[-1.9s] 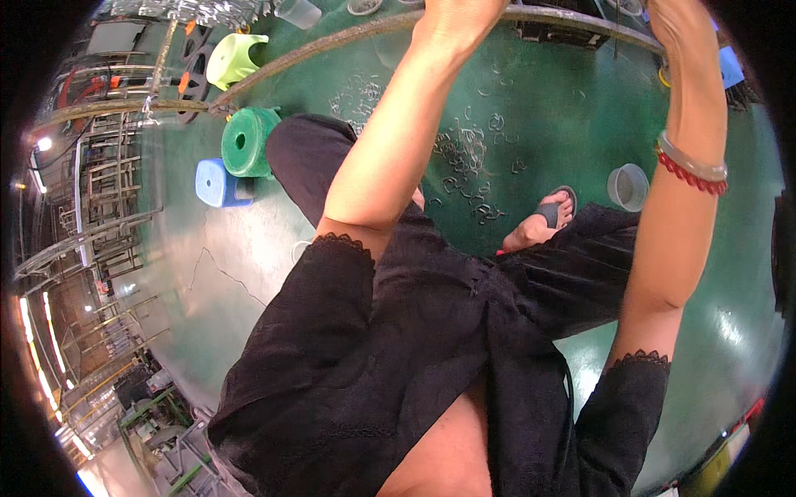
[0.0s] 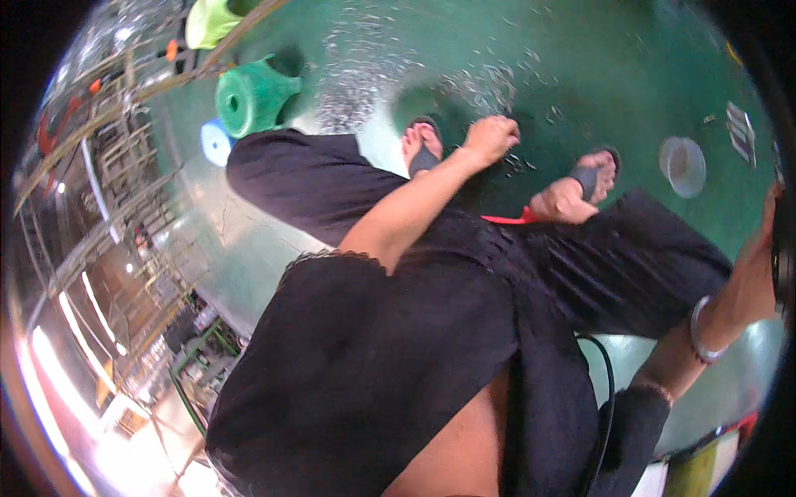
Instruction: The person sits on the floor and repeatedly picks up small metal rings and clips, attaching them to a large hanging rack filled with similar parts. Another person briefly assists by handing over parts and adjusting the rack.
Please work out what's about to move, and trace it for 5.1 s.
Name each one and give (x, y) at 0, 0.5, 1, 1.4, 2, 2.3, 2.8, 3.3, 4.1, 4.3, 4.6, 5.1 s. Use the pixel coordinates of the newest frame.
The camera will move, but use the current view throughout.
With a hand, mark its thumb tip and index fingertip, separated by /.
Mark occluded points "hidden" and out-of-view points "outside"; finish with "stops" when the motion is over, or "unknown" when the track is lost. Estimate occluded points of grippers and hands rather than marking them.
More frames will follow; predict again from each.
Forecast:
short chain of metal clips: hidden hidden (746, 142) (718, 112) hidden hidden hidden hidden hidden hidden hidden hidden
left hand: (519, 144)/(515, 138) (533, 171)/(529, 169) (531, 167)/(536, 157) (563, 72)/(566, 65) unknown

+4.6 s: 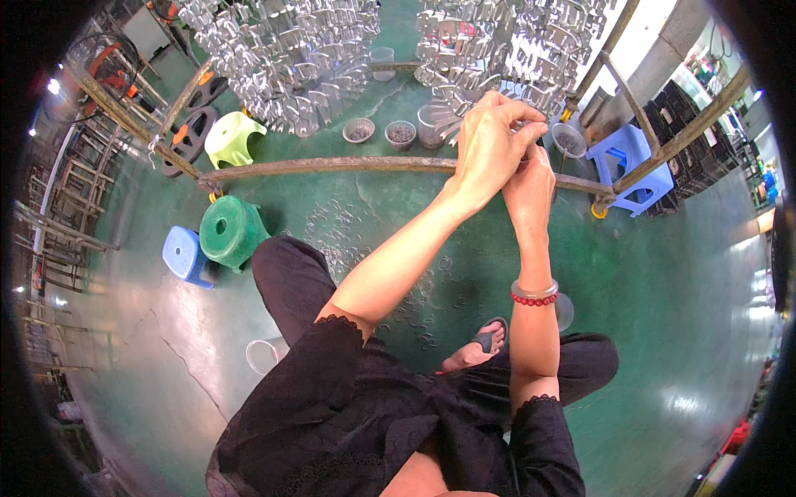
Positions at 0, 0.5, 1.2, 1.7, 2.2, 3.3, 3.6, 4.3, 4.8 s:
left hand: (538, 129)/(534, 116) (498, 172)/(494, 156) (515, 176)/(508, 170) (518, 174)/(512, 156) (486, 149)/(495, 149) (474, 142)/(478, 147) (470, 140)/(475, 145) (491, 160)/(498, 167) (504, 140)/(501, 132)
right hand: (501, 153)/(517, 141) (513, 163)/(515, 157) (521, 168)/(523, 164) (527, 147)/(532, 156) (519, 145)/(529, 141) (499, 140)/(504, 136) (498, 139)/(502, 138) (508, 144)/(519, 147) (511, 153)/(521, 150)

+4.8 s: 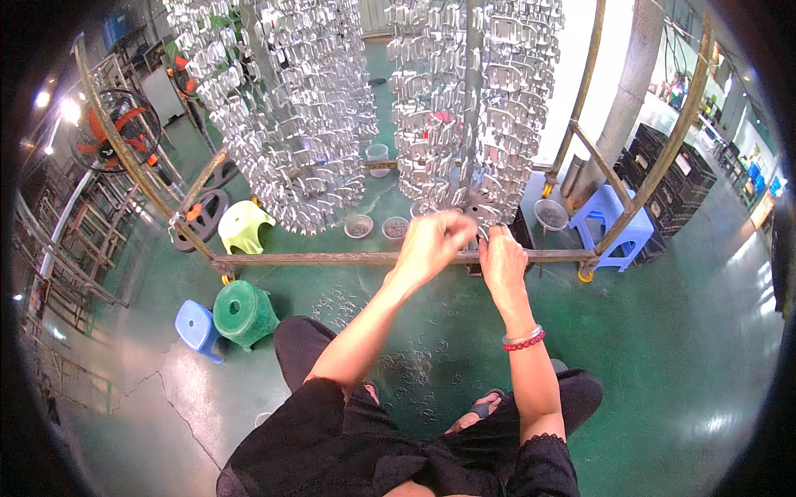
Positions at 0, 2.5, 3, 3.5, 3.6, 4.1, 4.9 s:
long chain of metal clips: hidden (536, 296) (542, 301) (547, 305) (543, 304) (507, 300) (473, 257)
left hand: (471, 235)/(469, 229) (479, 356)/(479, 352) (427, 419)/(421, 410) (420, 417)/(420, 415) (422, 410)/(422, 409) (514, 289)/(511, 281) (488, 228)/(485, 219)
right hand: (483, 243)/(492, 239) (567, 288)/(569, 277) unknown

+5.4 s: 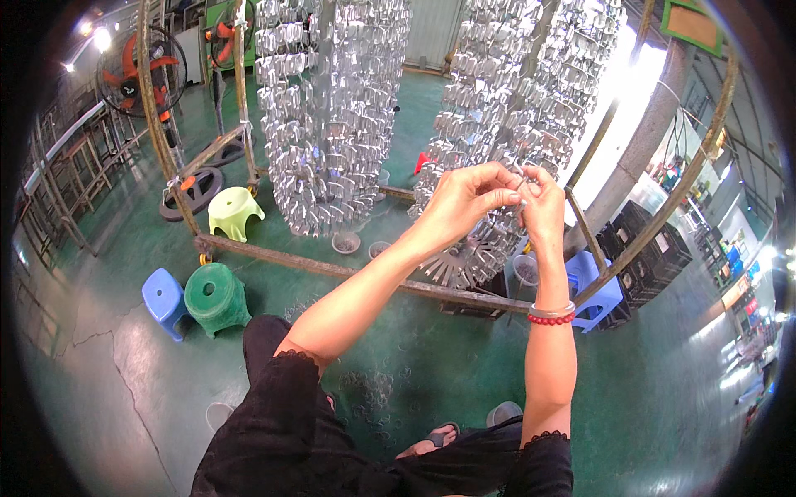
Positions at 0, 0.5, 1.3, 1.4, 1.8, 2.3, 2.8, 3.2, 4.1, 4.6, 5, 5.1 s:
long chain of metal clips: (507, 217) (519, 210) (497, 244) (498, 246) (493, 249) (493, 253) (487, 256) (488, 251) (500, 240) (500, 249) stops
left hand: (516, 198)/(513, 193) (515, 201)/(508, 197) (520, 212)/(512, 199) (524, 212)/(515, 200) (509, 218)/(502, 201) (468, 305)/(468, 297) (466, 300)/(462, 297) (470, 297)/(466, 292) (461, 269)/(467, 274) (466, 274)/(470, 277) stops
right hand: (515, 178)/(519, 173) (534, 192)/(533, 192) (467, 276)/(488, 265) (462, 275)/(481, 270) (469, 278)/(476, 277) (477, 285)/(478, 284) (471, 284)/(482, 286) (477, 280)/(480, 288) (480, 271)/(489, 270) (482, 277)/(491, 277) stops

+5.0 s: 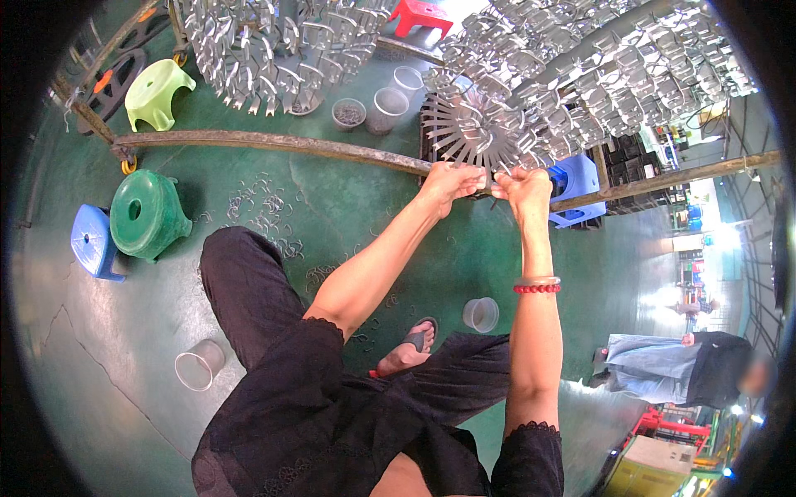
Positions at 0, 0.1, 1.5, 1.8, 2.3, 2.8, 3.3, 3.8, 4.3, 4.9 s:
chain of metal clips: hidden hidden hidden hidden hidden hidden hidden (533, 134) (499, 149) (480, 172)
hanging rack of metal clips: (572, 75) (572, 75) (572, 75) (590, 61) (585, 55) (633, 47) (609, 86) stops
left hand: (481, 170)/(481, 171) (482, 171)/(482, 172) (447, 195)/(442, 191) (488, 161)/(479, 148) (474, 143)/(478, 132) (478, 138)/(478, 118) (544, 89)/(542, 75) (544, 102)/(543, 85) (519, 134)/(521, 118) (498, 157)/(492, 144)
right hand: (500, 175)/(508, 174) (501, 175)/(509, 174) (496, 197)/(489, 189) (467, 215)/(461, 209) (522, 194)/(510, 169) (511, 186)/(489, 163) (540, 215)/(523, 179) (528, 158)/(510, 136) (505, 138)/(496, 126) (509, 144)/(499, 151)

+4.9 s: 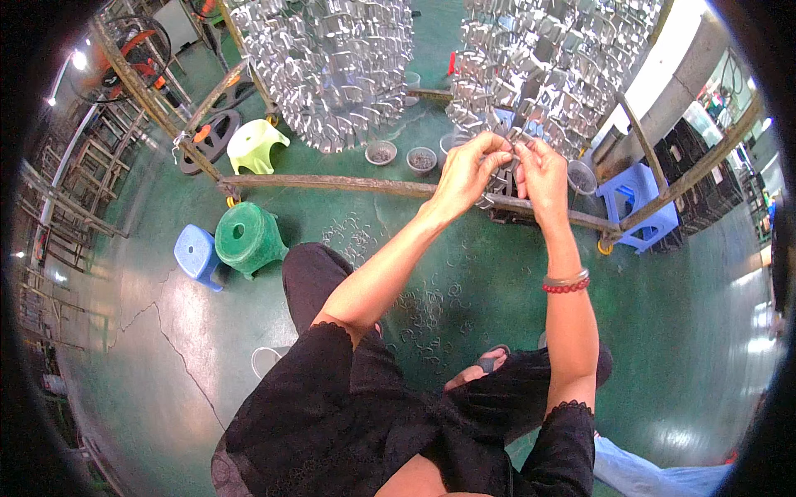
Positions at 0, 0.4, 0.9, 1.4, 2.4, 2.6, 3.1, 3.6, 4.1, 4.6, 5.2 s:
left hand: (508, 159)/(504, 150) (511, 169)/(506, 159) (498, 204)/(491, 192) (502, 205)/(498, 198) (476, 148)/(475, 139) (494, 102)/(493, 96) (513, 89)/(506, 85) (521, 101)/(511, 92) (489, 179)/(487, 167) (505, 167)/(492, 151) (526, 144)/(517, 127)
right hand: (519, 147)/(514, 156) (525, 157)/(529, 173) (524, 158)/(527, 171) (521, 199)/(525, 185) (536, 100)/(540, 85) (536, 84)/(531, 77) (536, 88)/(534, 88) (552, 95)/(547, 88) (557, 201)/(552, 192) (521, 200)/(521, 186) (530, 172)/(536, 150)

